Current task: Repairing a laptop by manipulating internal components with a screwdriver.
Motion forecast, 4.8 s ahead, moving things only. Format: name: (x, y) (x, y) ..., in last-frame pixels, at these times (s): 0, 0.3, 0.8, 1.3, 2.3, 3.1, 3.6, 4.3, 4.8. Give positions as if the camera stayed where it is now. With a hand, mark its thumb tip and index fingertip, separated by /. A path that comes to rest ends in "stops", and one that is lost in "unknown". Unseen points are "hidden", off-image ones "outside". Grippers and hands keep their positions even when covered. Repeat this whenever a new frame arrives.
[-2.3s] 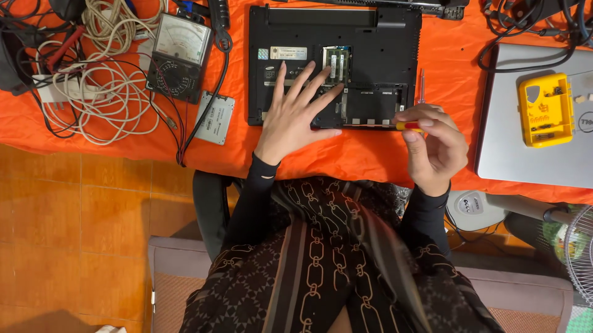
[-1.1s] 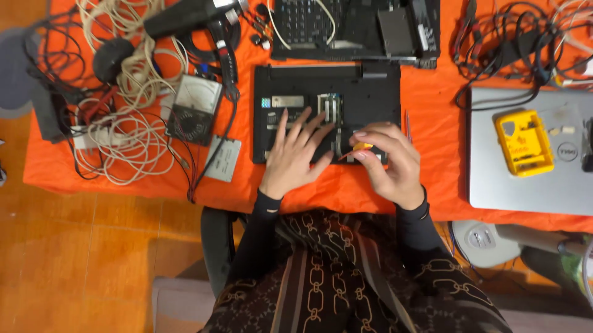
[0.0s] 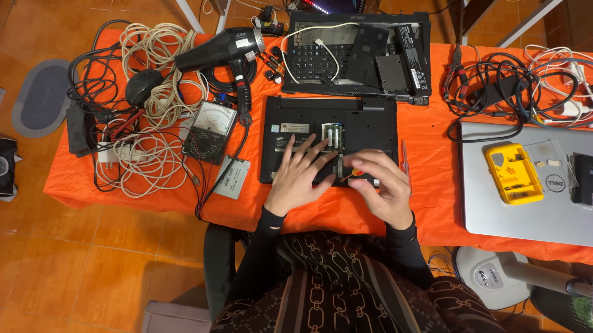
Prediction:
yellow and red handled screwdriver: (355, 173) (358, 172) (359, 177) (362, 180) (374, 169) (353, 171) (361, 172) (366, 165) (368, 166)
right hand: (350, 178)/(353, 161) (355, 176)/(358, 163) (352, 183)/(361, 171) (356, 188)/(369, 171) (375, 176)/(389, 156) (352, 176)/(356, 165) (356, 176)/(362, 164) (363, 168)/(367, 151) (364, 172)/(373, 155)

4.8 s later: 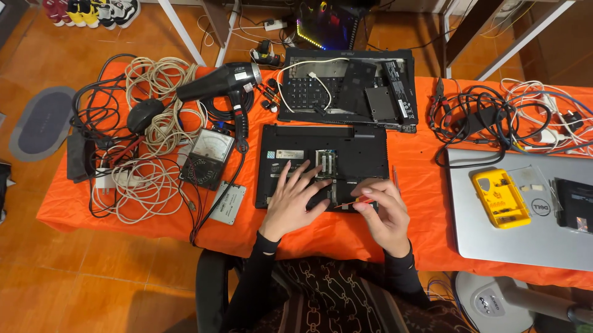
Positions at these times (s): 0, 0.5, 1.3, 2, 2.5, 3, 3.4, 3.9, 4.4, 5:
right hand: (355, 206)/(362, 189) (352, 203)/(356, 187) (356, 204)/(362, 189) (354, 203)/(356, 190) (352, 207)/(354, 196) (353, 208)/(355, 197) (349, 213)/(356, 198) (359, 210)/(358, 197) (355, 212)/(357, 201) (359, 213)/(361, 198)

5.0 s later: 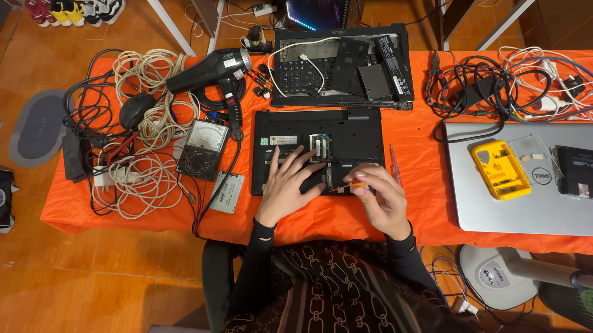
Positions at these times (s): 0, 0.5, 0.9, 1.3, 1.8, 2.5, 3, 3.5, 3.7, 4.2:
right hand: (354, 191)/(355, 175) (349, 195)/(353, 185) (348, 198)/(351, 185) (352, 193)/(353, 179) (350, 195)/(351, 186) (346, 197)/(349, 189) (344, 199)/(351, 185) (342, 197)/(347, 183) stops

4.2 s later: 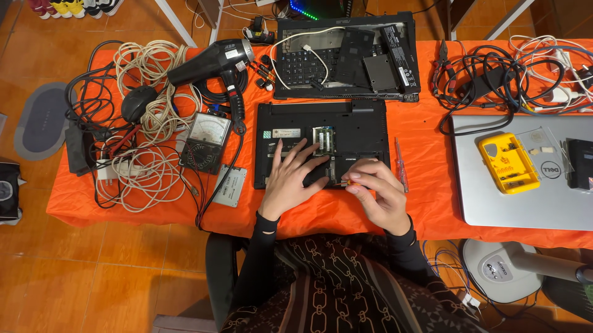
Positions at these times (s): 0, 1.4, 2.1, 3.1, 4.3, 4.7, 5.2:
yellow and red handled screwdriver: (348, 182) (352, 184) (350, 182) (350, 180) (350, 172) (334, 169) (340, 176)
right hand: (347, 189)/(349, 175) (352, 190)/(353, 173) (347, 191)/(352, 174) (350, 186)/(352, 170) (349, 190)/(349, 173) (338, 176)/(339, 167) (343, 178)/(340, 168)

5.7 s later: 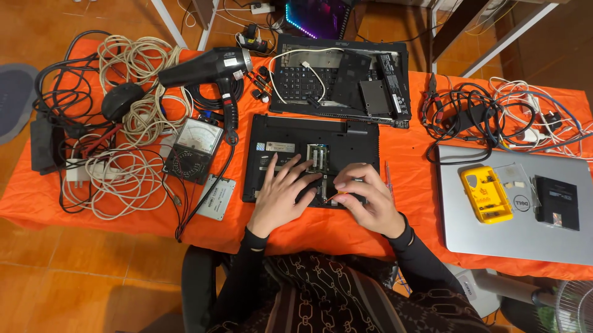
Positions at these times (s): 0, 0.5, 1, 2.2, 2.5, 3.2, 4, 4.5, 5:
right hand: (334, 199)/(339, 186) (342, 196)/(340, 178) (342, 198)/(343, 182) (344, 199)/(346, 186) (344, 199)/(347, 189) (348, 200)/(349, 189) (343, 204)/(349, 193) (343, 206)/(350, 194) (339, 206)/(345, 193)

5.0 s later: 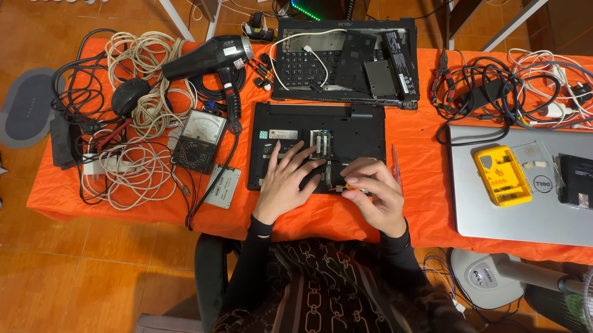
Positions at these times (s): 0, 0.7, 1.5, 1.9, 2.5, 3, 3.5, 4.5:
yellow and red handled screwdriver: (347, 187) (346, 186) (346, 187) (348, 186) (351, 183) (352, 183) (360, 169) (363, 173)
right hand: (342, 193)/(347, 180) (345, 192)/(349, 181) (342, 194)/(350, 182) (348, 193)/(350, 179) (351, 190)/(355, 175) (353, 189)/(356, 172) (363, 171)/(370, 152) (369, 172)/(378, 155)

